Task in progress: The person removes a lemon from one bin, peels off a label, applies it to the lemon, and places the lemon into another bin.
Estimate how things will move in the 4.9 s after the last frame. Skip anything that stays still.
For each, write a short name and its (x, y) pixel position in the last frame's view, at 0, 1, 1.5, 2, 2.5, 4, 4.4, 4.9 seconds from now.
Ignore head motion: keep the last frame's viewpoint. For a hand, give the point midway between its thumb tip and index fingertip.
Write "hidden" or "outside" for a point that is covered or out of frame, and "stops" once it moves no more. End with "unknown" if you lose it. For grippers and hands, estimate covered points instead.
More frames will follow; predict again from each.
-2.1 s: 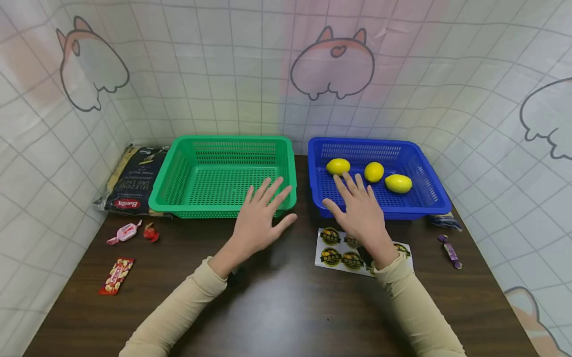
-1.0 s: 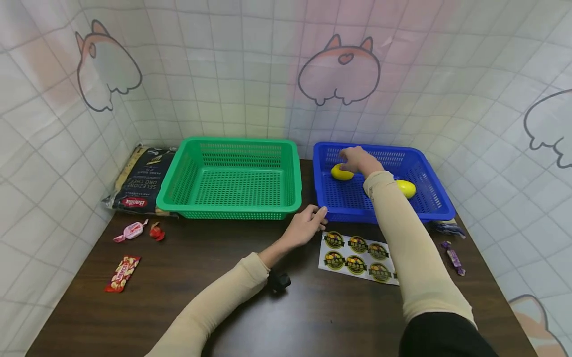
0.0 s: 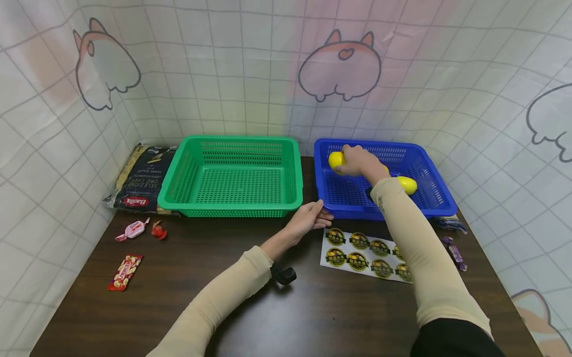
yellow lemon: (339, 162) (316, 236) (309, 245) (309, 248) (306, 241) (310, 242) stops
round black and gold label: (335, 237) (335, 237) (335, 237) (334, 236) (332, 227) (313, 246) (311, 243) (310, 242)
left hand: (324, 206) (314, 231) (306, 238) (306, 242) (303, 233) (310, 236) stops
right hand: (336, 162) (316, 235) (332, 230) (332, 234) (331, 225) (311, 233) stops

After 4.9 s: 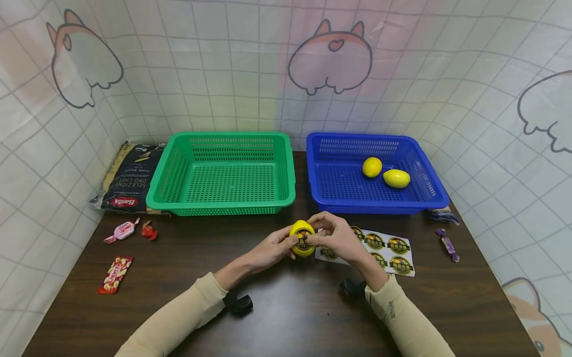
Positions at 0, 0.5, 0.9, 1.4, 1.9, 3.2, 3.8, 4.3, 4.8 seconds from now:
yellow lemon: (302, 239) (303, 238) (299, 242) (293, 245) (283, 225) (221, 162) (220, 171) (205, 165) (205, 165)
round black and gold label: (303, 239) (303, 239) (300, 242) (296, 245) (286, 228) (227, 162) (226, 172) (215, 167) (200, 160)
left hand: (303, 230) (302, 232) (298, 234) (291, 235) (284, 215) (225, 159) (221, 166) (226, 149) (252, 167)
right hand: (305, 229) (307, 227) (306, 229) (304, 218) (298, 204) (288, 189) (289, 189) (290, 196) (299, 209)

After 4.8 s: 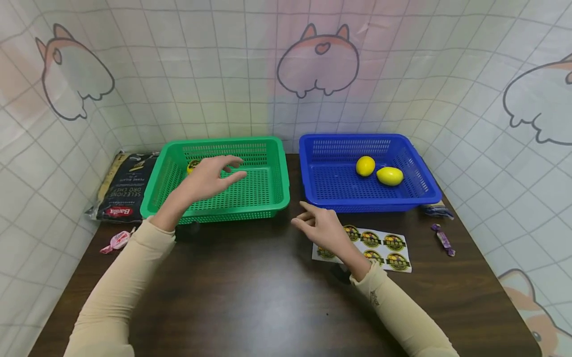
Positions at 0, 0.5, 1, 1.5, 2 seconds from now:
left hand: (246, 170) (271, 214) (286, 238) (305, 217) (315, 202)
right hand: (294, 210) (295, 239) (304, 242) (333, 183) (355, 141)

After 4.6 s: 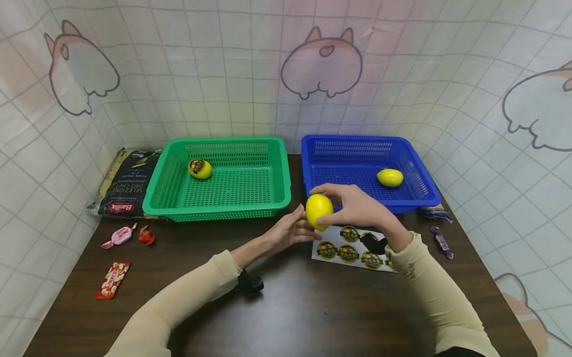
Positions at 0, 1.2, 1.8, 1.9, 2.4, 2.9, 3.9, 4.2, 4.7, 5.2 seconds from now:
yellow lemon: (319, 211) (298, 240) (298, 241) (298, 241) (298, 241) (301, 238) stops
round black and gold label: (326, 251) (326, 251) (327, 250) (327, 250) (329, 246) (310, 235) (304, 237) stops
left hand: (311, 209) (299, 233) (299, 234) (300, 234) (299, 233) (301, 229) stops
right hand: (312, 206) (323, 245) (324, 247) (325, 249) (327, 244) (308, 232) (302, 230) (302, 232) (301, 228) (302, 227)

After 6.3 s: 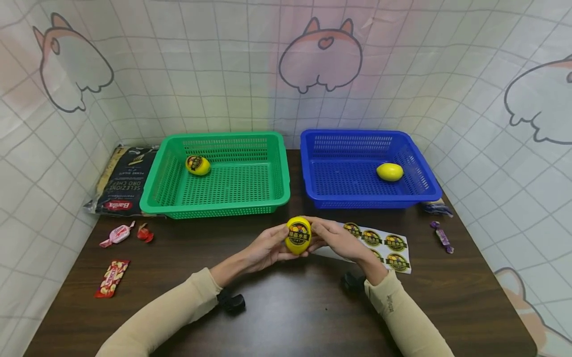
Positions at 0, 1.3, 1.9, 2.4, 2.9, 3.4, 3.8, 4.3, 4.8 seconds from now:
yellow lemon: (299, 235) (246, 142) (225, 143) (228, 173) (225, 169) (221, 165) stops
round black and gold label: (299, 233) (248, 144) (231, 142) (233, 175) (229, 169) (226, 166) (223, 164) (220, 160) (220, 160)
left hand: (296, 224) (245, 137) (225, 138) (232, 168) (232, 160) (241, 149) (254, 167) (266, 198) (285, 230)
right hand: (303, 218) (285, 188) (285, 188) (286, 189) (286, 188) (289, 188) (291, 200) (294, 225) (298, 240)

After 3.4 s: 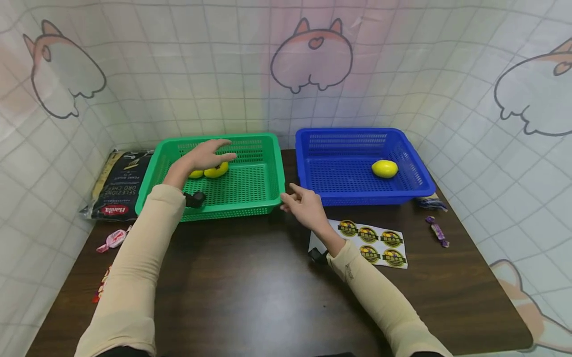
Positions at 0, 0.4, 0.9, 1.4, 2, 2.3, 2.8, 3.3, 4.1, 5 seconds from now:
yellow lemon: (384, 169) (384, 169) (384, 169) (384, 169) (384, 169) (384, 169) (384, 169) (384, 169) (383, 176) (363, 155)
left hand: (235, 150) (248, 168) (260, 198) (281, 230) (296, 213) (304, 202) (308, 192) (310, 191) (308, 196) (308, 197)
right hand: (284, 187) (286, 200) (290, 224) (294, 240) (319, 215) (332, 190) (363, 136) (372, 142) (372, 171) (351, 156)

